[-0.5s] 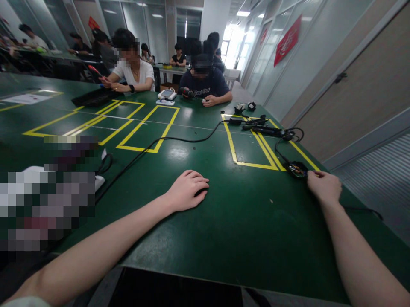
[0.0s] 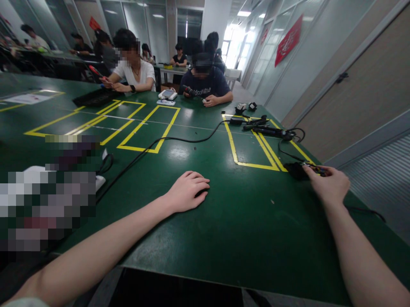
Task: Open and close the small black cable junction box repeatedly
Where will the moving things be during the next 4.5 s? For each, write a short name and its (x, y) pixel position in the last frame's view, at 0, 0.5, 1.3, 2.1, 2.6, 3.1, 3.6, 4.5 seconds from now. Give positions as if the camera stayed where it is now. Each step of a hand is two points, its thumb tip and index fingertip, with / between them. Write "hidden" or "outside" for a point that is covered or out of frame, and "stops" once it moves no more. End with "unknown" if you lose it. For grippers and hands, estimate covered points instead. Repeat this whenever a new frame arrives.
small black junction box with circuit board and power cord: (304, 171) (274, 183) (212, 207) (212, 207) (210, 204) (211, 201) (208, 198) (208, 198)
left hand: (206, 192)/(209, 191) (206, 193)/(210, 191) (218, 221)/(214, 200) (212, 222)/(212, 199) (210, 211)/(202, 199) (210, 208)/(202, 197) (207, 201)/(205, 192) (200, 193)/(204, 190)

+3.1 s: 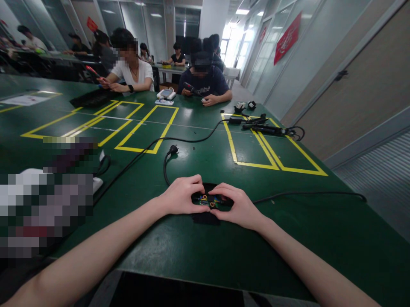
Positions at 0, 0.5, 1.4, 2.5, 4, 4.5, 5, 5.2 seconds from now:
left hand: (209, 209)/(201, 197) (207, 202)/(204, 192) (199, 193)/(203, 191) (190, 179)/(178, 191) (196, 187)/(185, 196) (196, 187)/(186, 196) (196, 184)/(197, 182) (199, 185)/(198, 187)
right hand: (213, 209)/(208, 197) (214, 202)/(209, 193) (214, 199)/(211, 186) (221, 196)/(224, 204) (223, 191)/(228, 199) (223, 192)/(225, 198) (223, 191)/(216, 183) (220, 190)/(214, 189)

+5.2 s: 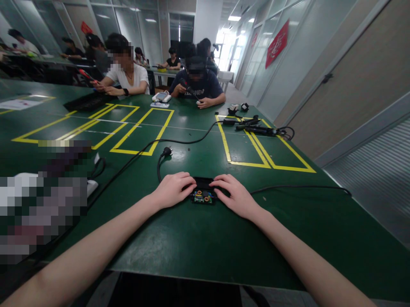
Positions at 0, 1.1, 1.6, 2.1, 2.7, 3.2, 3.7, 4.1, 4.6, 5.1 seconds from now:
black plastic junction box lid: (203, 182) (205, 186) (204, 190) (203, 195) (202, 191) (205, 193) stops
left hand: (194, 185)/(194, 187) (194, 186)/(198, 180) (190, 179)/(197, 183) (200, 196)/(195, 196) (194, 198)/(197, 192) (201, 200)/(202, 192) (204, 200)/(207, 191) (204, 200)/(207, 191) (205, 201)/(210, 186) (205, 201)/(210, 188)
right hand: (215, 189)/(209, 188) (215, 188)/(211, 183) (217, 189)/(210, 187) (210, 208)/(207, 197) (208, 200)/(204, 191) (207, 201)/(204, 194) (208, 200)/(204, 192) (207, 199)/(205, 192) stops

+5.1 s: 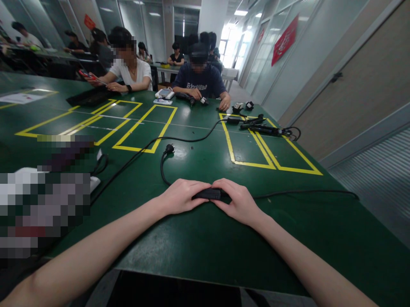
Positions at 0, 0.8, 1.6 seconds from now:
left hand: (208, 200)/(213, 188) (209, 195)/(208, 199) (211, 202)/(197, 197)
right hand: (212, 197)/(210, 191) (221, 199)/(210, 199) (213, 203)/(204, 192)

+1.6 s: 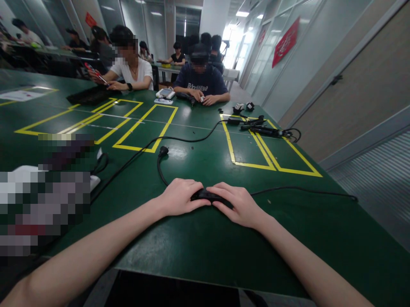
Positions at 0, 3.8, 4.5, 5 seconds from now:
small black junction box with circuit board and power cord: (208, 197) (294, 173) (207, 211) (211, 199)
left hand: (211, 202)/(197, 197) (211, 202)/(213, 198) (213, 221)/(202, 206) (209, 217)/(211, 189)
right hand: (213, 204)/(204, 193) (286, 174)/(290, 170) (206, 218)/(199, 209) (211, 205)/(207, 196)

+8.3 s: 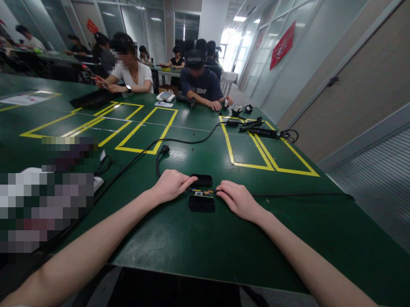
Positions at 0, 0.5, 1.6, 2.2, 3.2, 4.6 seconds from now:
left hand: (196, 178)/(182, 191) (198, 182)/(184, 194) (196, 185)/(183, 194) (196, 187)/(184, 195) (195, 183)/(190, 185) (193, 172)/(194, 181)
right hand: (217, 191)/(215, 196) (217, 194)/(217, 199) (215, 197)/(217, 200) (215, 193)/(217, 202) (214, 191)/(210, 182) (214, 188)/(206, 178)

